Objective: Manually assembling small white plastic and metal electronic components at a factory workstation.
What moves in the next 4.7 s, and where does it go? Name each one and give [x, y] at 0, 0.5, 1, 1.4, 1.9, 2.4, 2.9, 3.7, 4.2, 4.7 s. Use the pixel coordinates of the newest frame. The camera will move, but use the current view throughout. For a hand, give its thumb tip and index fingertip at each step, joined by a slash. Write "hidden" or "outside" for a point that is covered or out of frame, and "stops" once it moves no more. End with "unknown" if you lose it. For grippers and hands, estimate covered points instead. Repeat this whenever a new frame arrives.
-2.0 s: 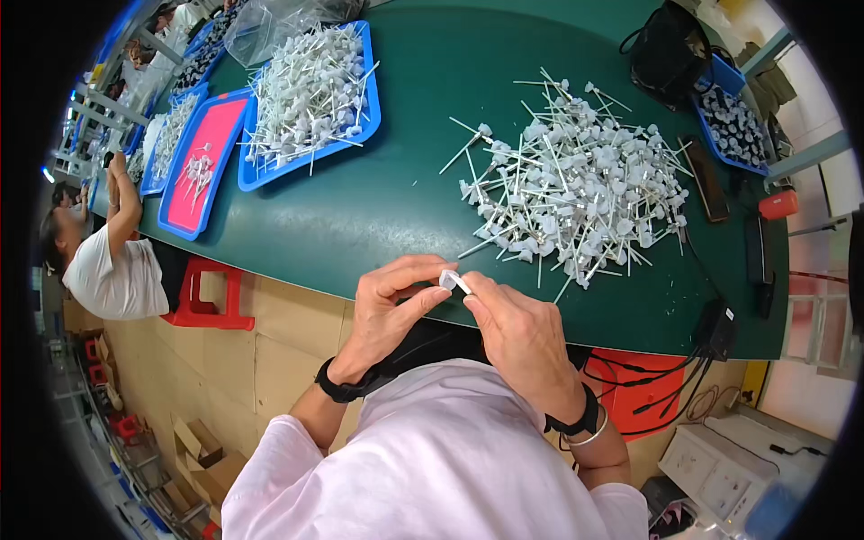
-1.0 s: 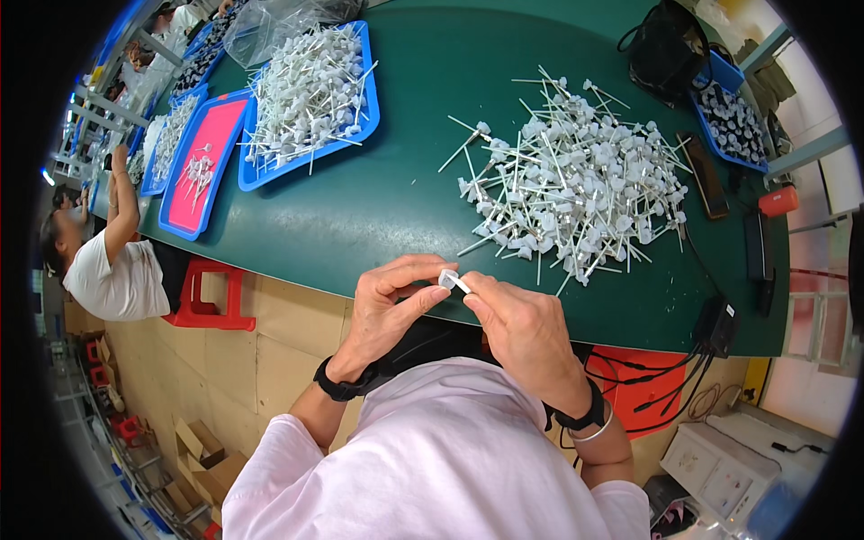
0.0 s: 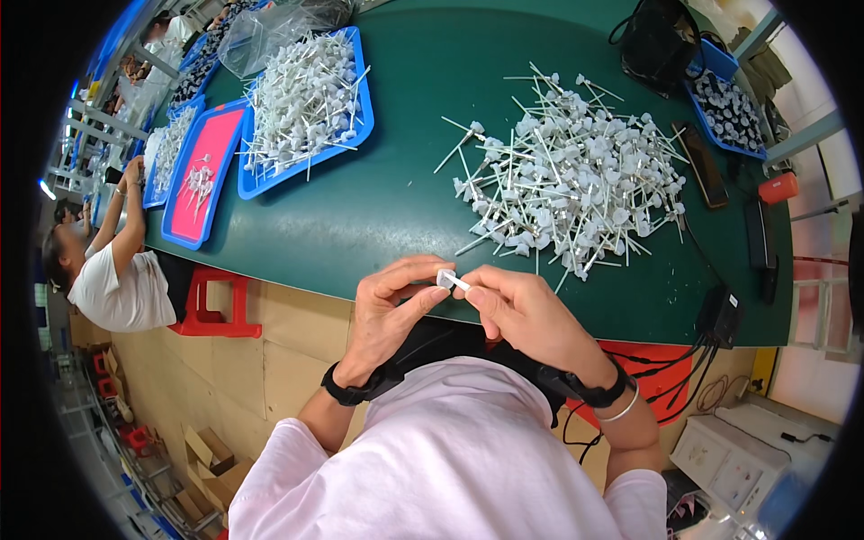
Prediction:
white-tipped tweezers: [464, 286] [467, 285] [465, 284] [465, 283] [465, 282] [466, 282] [468, 285] [471, 288] [472, 290] [489, 294]
right hand: [464, 293]/[463, 299] [468, 299]/[476, 283] [467, 301]/[476, 284] [467, 300]/[477, 282] [467, 299]/[478, 283] [469, 297]/[479, 284] [472, 295]/[478, 285] [478, 291]/[481, 307] [480, 293]/[479, 309] [496, 301]/[496, 303]

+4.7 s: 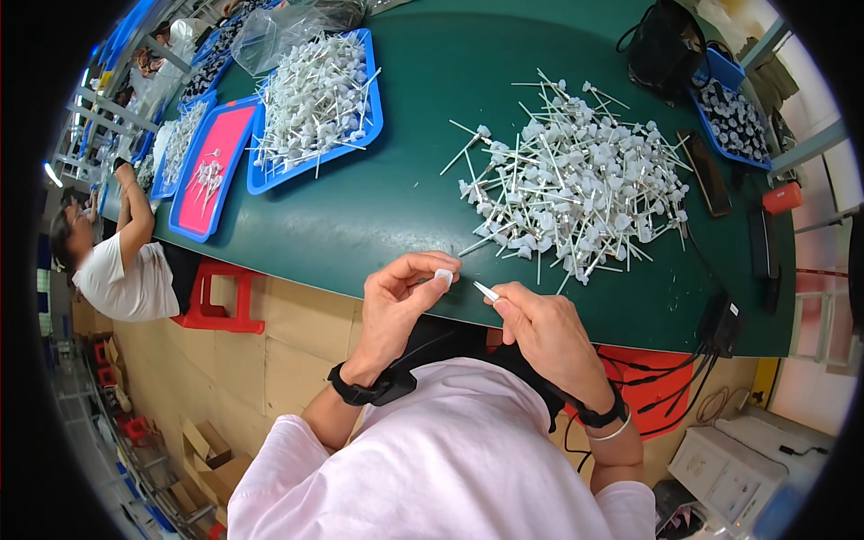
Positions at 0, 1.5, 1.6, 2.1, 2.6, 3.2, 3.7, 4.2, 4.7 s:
white plastic component with stem: [483, 132] [483, 132] [483, 132] [473, 128] [462, 269] [462, 280] stops
left hand: [444, 280]/[449, 270] [286, 120]/[275, 103] [320, 107]/[308, 83] [461, 140]/[453, 135] [459, 288]/[460, 272] [460, 296]/[464, 275] stops
right hand: [497, 301]/[497, 304] [498, 305]/[491, 304] [499, 304]/[491, 305] [503, 307]/[497, 303] [488, 300]/[493, 279] [485, 303]/[491, 285] [485, 301]/[492, 285] [486, 300]/[491, 285] [489, 298]/[483, 290]

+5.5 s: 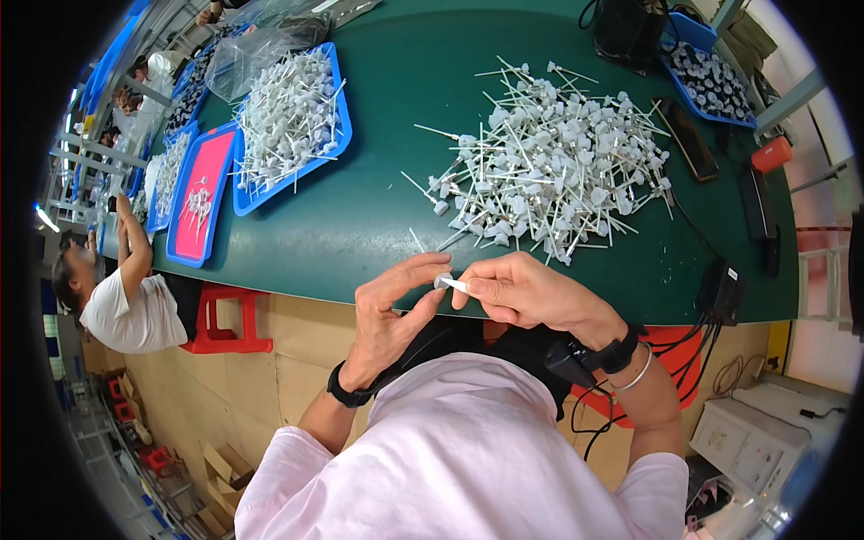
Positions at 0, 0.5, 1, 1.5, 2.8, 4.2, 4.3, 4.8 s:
right hand: [467, 284]/[461, 309] [468, 290]/[480, 284] [467, 292]/[481, 285] [466, 290]/[481, 286] [473, 295]/[474, 271] [476, 284]/[466, 307] [475, 282]/[465, 306] [480, 280]/[482, 289]

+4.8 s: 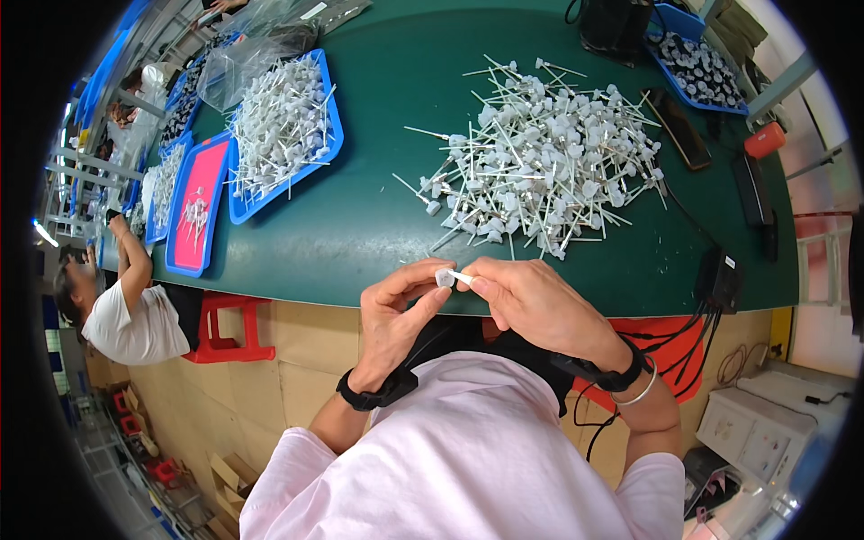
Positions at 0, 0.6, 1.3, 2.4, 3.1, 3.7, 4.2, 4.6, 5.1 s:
white-tipped tweezers: [466, 279] [466, 280] [469, 280] [465, 283] [461, 284] [487, 264] [481, 278] [475, 282] [475, 283]
white plastic component with stem: [444, 278] [443, 276] [440, 275] [443, 279] [442, 281] [437, 275] [429, 265] [420, 259] [419, 261]
left hand: [444, 295]/[446, 268] [443, 292]/[443, 266] [440, 290]/[442, 265] [443, 295]/[444, 268] [443, 296]/[442, 270] [440, 291]/[438, 263] [431, 279]/[430, 250] [421, 270]/[425, 246] [414, 267]/[424, 252]
right hand: [474, 278]/[477, 287] [475, 281]/[465, 282] [478, 292]/[479, 277] [478, 299]/[475, 269] [487, 308]/[480, 270] [494, 284]/[498, 258] [485, 294]/[486, 269] [477, 297]/[477, 271] [478, 297]/[478, 272]

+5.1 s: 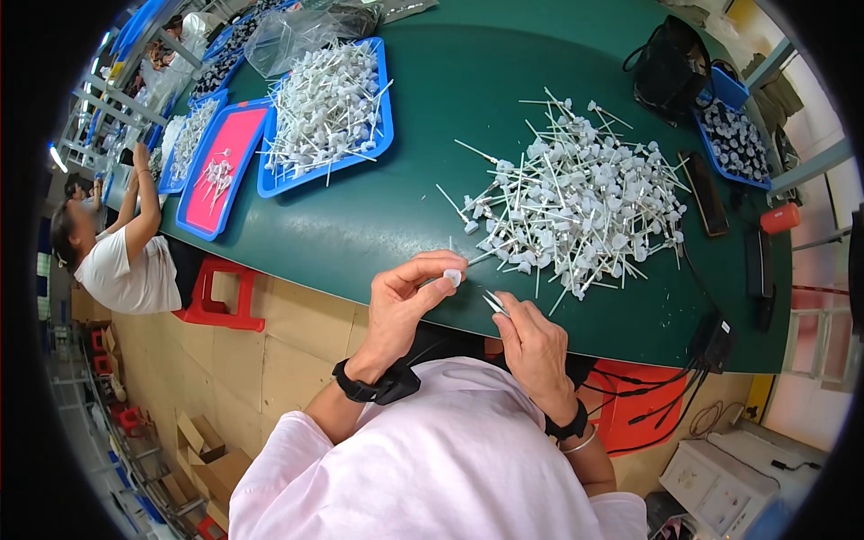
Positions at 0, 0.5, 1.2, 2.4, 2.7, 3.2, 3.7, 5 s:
white-tipped tweezers: [497, 305] [482, 292] [475, 288] [493, 306] [493, 306] [495, 305] [485, 290] [486, 292]
left hand: [447, 282]/[459, 269] [459, 292]/[464, 263] [461, 293]/[464, 265] [456, 284]/[465, 269] [458, 288]/[466, 272] [459, 290]/[464, 268] [466, 293]/[465, 266] [468, 296]/[467, 271]
right hand: [497, 318]/[502, 296] [480, 306]/[487, 281] [479, 305]/[482, 281] [497, 319]/[500, 301] [497, 319]/[500, 302] [494, 320]/[501, 296] [486, 306]/[494, 284] [490, 307]/[496, 288]

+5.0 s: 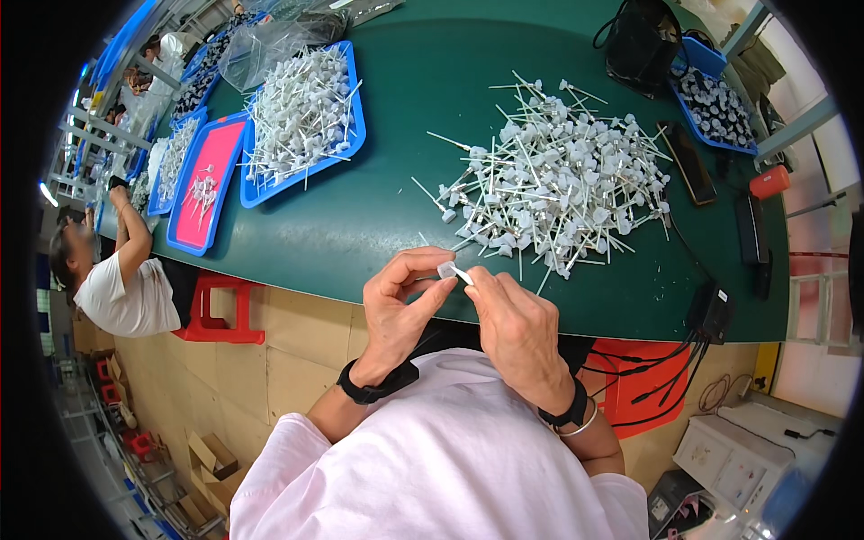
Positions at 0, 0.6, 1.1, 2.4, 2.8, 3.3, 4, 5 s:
white-tipped tweezers: [466, 278] [493, 280] [486, 281] [485, 285] [485, 284] [455, 274] [456, 273] [453, 279]
white plastic component with stem: [448, 215] [448, 215] [448, 215] [448, 215] [446, 218] [431, 256] [433, 270] [440, 272]
left hand: [450, 284]/[446, 259] [442, 277]/[448, 258] [435, 269]/[439, 258] [422, 209]/[432, 199] [437, 223]/[442, 215] [438, 269]/[435, 246] [437, 285]/[437, 259] [446, 286]/[440, 267]
right hand: [471, 293]/[476, 273] [496, 297]/[503, 276] [488, 295]/[495, 280] [488, 296]/[490, 280] [487, 296]/[490, 279] [456, 288]/[460, 263] [461, 288]/[465, 267] [459, 293]/[461, 278]

